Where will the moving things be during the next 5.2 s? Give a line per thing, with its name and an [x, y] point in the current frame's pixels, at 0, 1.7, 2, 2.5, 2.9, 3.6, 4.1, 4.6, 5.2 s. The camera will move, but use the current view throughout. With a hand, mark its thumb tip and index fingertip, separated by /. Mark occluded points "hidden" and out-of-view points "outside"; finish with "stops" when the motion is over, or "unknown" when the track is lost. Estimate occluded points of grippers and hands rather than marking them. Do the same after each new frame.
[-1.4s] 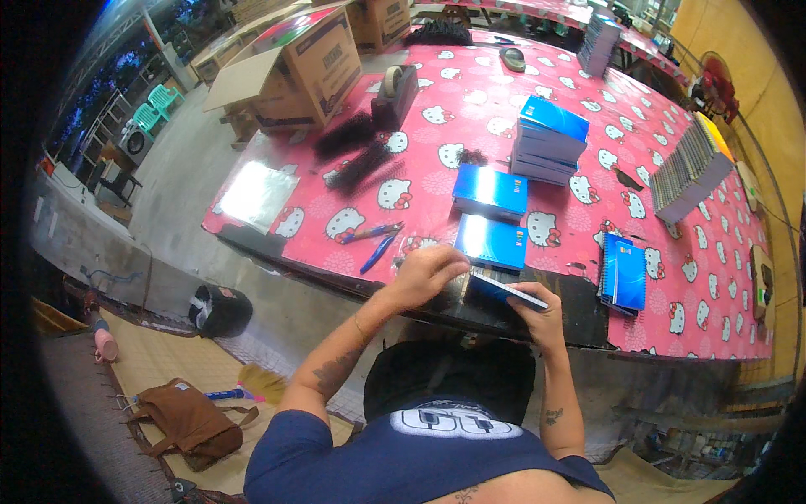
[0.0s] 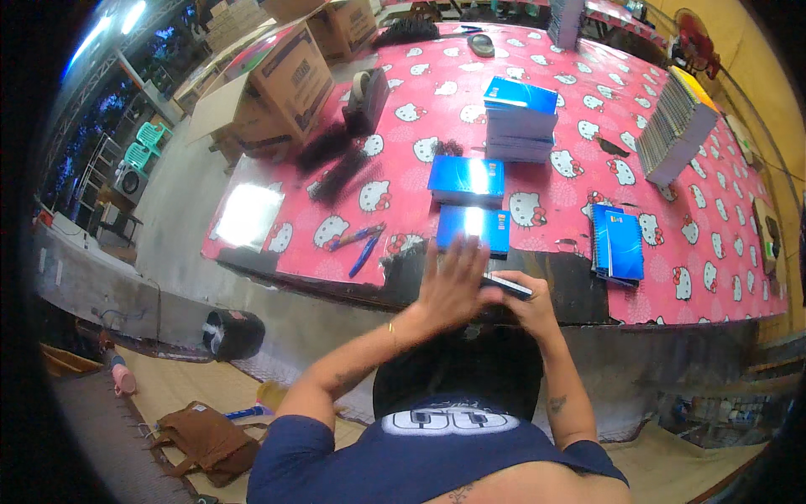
blue-handled pliers: [364, 243] [367, 241] [388, 258] [470, 290] [425, 253] [360, 237] stops
blue notebook: [504, 287] [493, 273] [493, 267] [495, 267] [513, 272] [620, 234] [616, 239] stops
blue notebook: [476, 228] [476, 228] [476, 228] [476, 228] [476, 228] [483, 239] [502, 279] [498, 271] [496, 282]
black spiral coil: [491, 278] [492, 263] [493, 257] [493, 255] [523, 251] [599, 237] stops
black spiral coil: hidden hidden hidden hidden hidden hidden [339, 174] [437, 251] [440, 262]
left hand: [496, 301]/[484, 250] [374, 245]/[368, 222] [390, 248]/[395, 238] [458, 270]/[477, 277] [426, 265]/[431, 248] [466, 262]/[477, 244] [364, 182]/[355, 178] [439, 254]/[440, 242] [450, 268]/[449, 256]
right hand: [494, 292]/[494, 277] [504, 271]/[505, 257] [504, 267]/[507, 256] [503, 264]/[507, 254] [534, 255]/[538, 246] [596, 256]/[594, 244] [518, 280]/[522, 269] [510, 281]/[505, 266] [510, 289]/[505, 274]

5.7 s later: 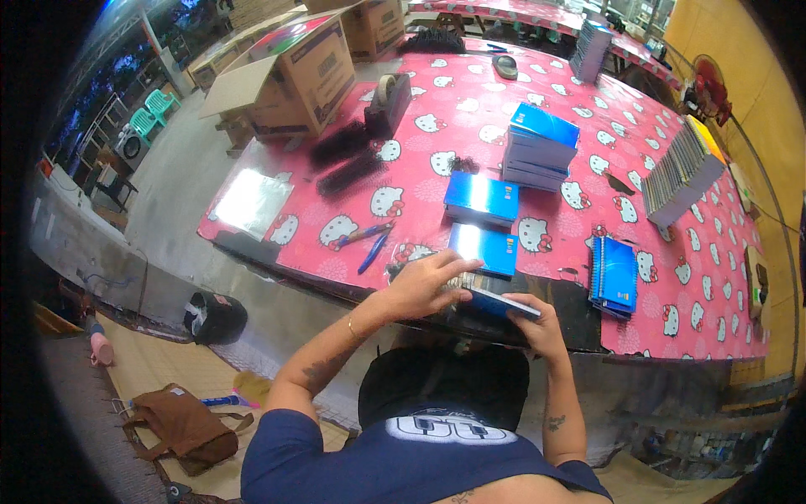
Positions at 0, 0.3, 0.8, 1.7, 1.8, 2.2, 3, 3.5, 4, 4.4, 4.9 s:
blue-handled pliers: [370, 241] [370, 241] [370, 241] [370, 241] [370, 241] [370, 241] [433, 297] [478, 311] [387, 250] [370, 237] [370, 237]
blue notebook: [499, 306] [503, 305] [499, 302] [514, 309] [487, 294] [517, 303] [507, 289] [506, 290] [573, 284] [621, 270] [624, 274]
blue notebook: [485, 248] [485, 248] [485, 248] [485, 248] [485, 248] [485, 248] [485, 248] [485, 248] [485, 248] [483, 249] [506, 300]
black spiral coil: [456, 282] [473, 286] [477, 284] [497, 296] [494, 286] [525, 289] [512, 280] [507, 276] [594, 265] [609, 268] [609, 271]
left hand: [468, 290]/[470, 276] [473, 295]/[474, 275] [488, 341]/[480, 294] [516, 336]/[519, 283] [510, 357]/[517, 306] [514, 339]/[515, 296] [429, 278]/[439, 271] [471, 289]/[486, 299] [397, 263]/[399, 242] [467, 277]/[481, 261] [373, 185]/[367, 178]
right hand: [508, 314]/[504, 300] [508, 311]/[504, 298] [506, 312]/[502, 296] [502, 317]/[498, 298] [504, 313]/[498, 296] [505, 327]/[521, 290] [517, 287]/[523, 274] [514, 284]/[519, 276] [599, 268]/[601, 260] [617, 268]/[638, 251] [521, 306]/[530, 290]

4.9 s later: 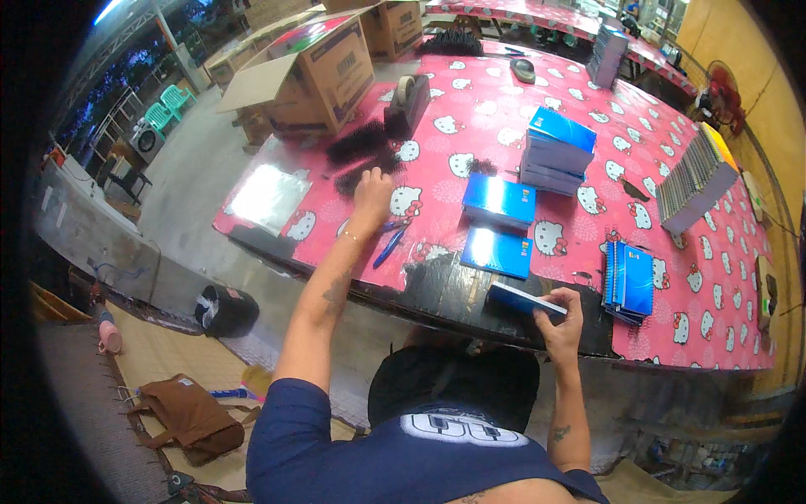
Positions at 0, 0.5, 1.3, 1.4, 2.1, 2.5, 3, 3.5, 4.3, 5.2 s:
black spiral coil: [375, 171] [386, 174] [485, 274] [481, 277] [482, 278] [488, 282] [499, 283] [510, 293] [508, 292] [526, 288]
left hand: [397, 185]/[391, 177] [398, 185]/[391, 185] [480, 284]/[487, 266] [482, 287]/[485, 273] [484, 283]/[488, 271] [492, 285]/[489, 280] [502, 329]/[498, 285] [509, 334]/[508, 282] [521, 356]/[530, 303] [490, 277]/[493, 251]
right hand: [538, 309]/[547, 293] [532, 312]/[529, 295] [532, 310]/[530, 293] [532, 310]/[530, 293] [531, 314]/[528, 298] [530, 315]/[525, 299] [528, 316]/[524, 298] [524, 317]/[520, 297] [518, 320]/[516, 298] [535, 301]/[538, 292]

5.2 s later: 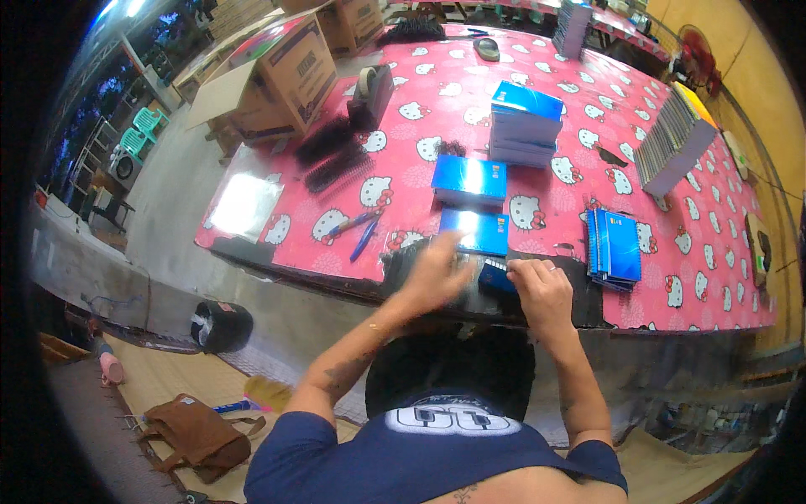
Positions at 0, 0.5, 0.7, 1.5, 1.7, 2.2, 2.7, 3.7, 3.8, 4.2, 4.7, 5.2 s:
blue-handled pliers: [360, 228] [444, 301] [470, 304] [366, 236] stops
blue notebook: [499, 277] [493, 276] [493, 276] [636, 249] [618, 245] stops
blue notebook: [476, 232] [476, 232] [476, 232] [476, 232] [475, 230] [507, 278] [504, 277] [501, 277] [501, 277] [500, 277] [499, 279] [505, 285]
black spiral coil: [499, 265] [497, 263] [494, 263] [636, 240] [605, 243] [598, 242] stops
black spiral coil: hidden hidden hidden hidden hidden hidden [380, 191] [453, 255] [452, 255] [453, 255] [469, 262] [482, 258]
left hand: [461, 259]/[461, 232] [437, 277]/[449, 278] [457, 283]/[474, 289] [425, 240]/[427, 222] [460, 255]/[473, 240] [412, 188]/[413, 179] [396, 196]/[391, 184] [455, 266]/[458, 251] [455, 265]/[458, 250] [459, 264]/[458, 249] [472, 269]/[472, 257] [500, 291]/[486, 236]
right hand: [510, 277]/[512, 268] [507, 276]/[509, 264] [506, 276]/[508, 264] [644, 238]/[642, 230] [614, 242]/[605, 233] [527, 290]/[536, 271] [518, 285]/[520, 271] [510, 285]/[508, 271] [510, 285]/[508, 270] [509, 288]/[507, 272] [508, 288]/[505, 273] [512, 287]/[514, 268]

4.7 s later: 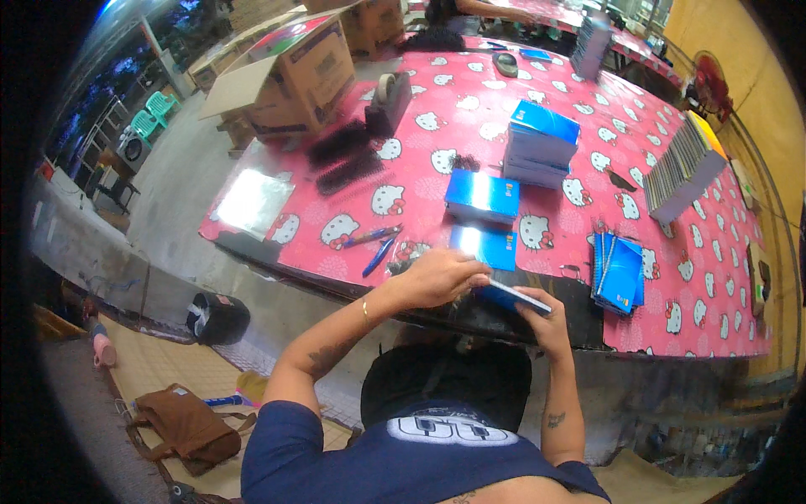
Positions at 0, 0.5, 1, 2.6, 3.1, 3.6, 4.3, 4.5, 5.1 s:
blue-handled pliers: [379, 243] [379, 243] [379, 243] [379, 243] [379, 243] [379, 243] [478, 309] [479, 305] [409, 243]
blue notebook: [510, 297] [516, 303] [525, 309] [523, 315] [521, 288] [512, 289] [509, 287] [509, 285] [610, 273]
black spiral coil: [482, 277] [496, 275] [521, 288] [514, 306] [526, 284] [514, 274] [511, 276] [509, 275] [590, 266]
left hand: [485, 285]/[486, 273] [509, 309]/[502, 254] [525, 319]/[523, 266] [520, 348]/[527, 296] [528, 352]/[525, 297] [455, 259]/[456, 237] [470, 289]/[486, 296] [473, 287]/[488, 293] [400, 252]/[403, 233]
right hand: [517, 307]/[516, 291] [522, 306]/[526, 288] [522, 309]/[525, 289] [508, 323]/[506, 302] [519, 311]/[530, 286] [527, 289]/[529, 276] [518, 286]/[522, 275] [518, 287]/[522, 277] [628, 261]/[637, 253]

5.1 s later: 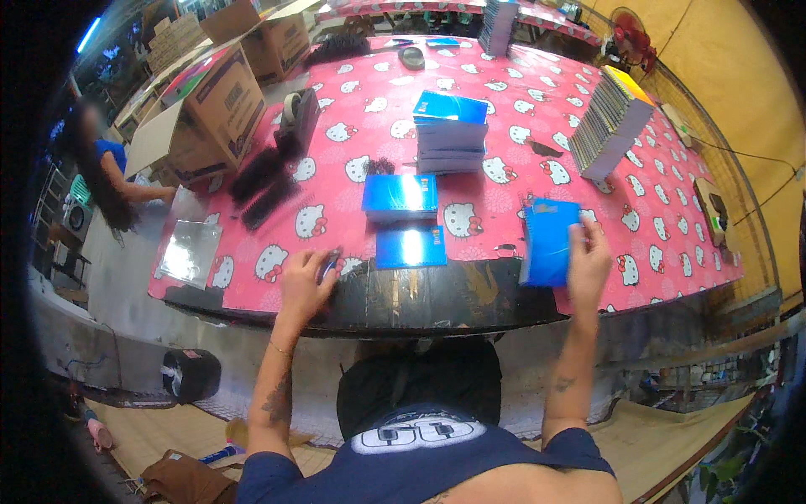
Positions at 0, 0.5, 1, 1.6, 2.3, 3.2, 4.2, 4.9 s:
blue notebook: [550, 244] [574, 237] stops
blue notebook: [411, 246] [419, 243] [453, 289] [448, 290] [453, 288] [453, 292] [451, 297] [466, 298]
black spiral coil: [528, 242] [557, 235] stops
black spiral coil: hidden hidden hidden hidden [334, 217] [406, 277] [432, 283] [449, 286]
left hand: [335, 270]/[334, 251] [414, 271]/[428, 252] [440, 290]/[444, 260] [437, 297]/[438, 272] [346, 218]/[344, 211] [410, 282]/[410, 269] [452, 336]/[431, 291] [465, 309]/[445, 260]
right hand: [566, 229]/[575, 219] [514, 269]/[525, 239] [464, 295]/[476, 269] [459, 296]/[467, 273] [470, 294]/[467, 281] [467, 297]/[464, 284] [463, 301]/[461, 288] [457, 305]/[453, 288]

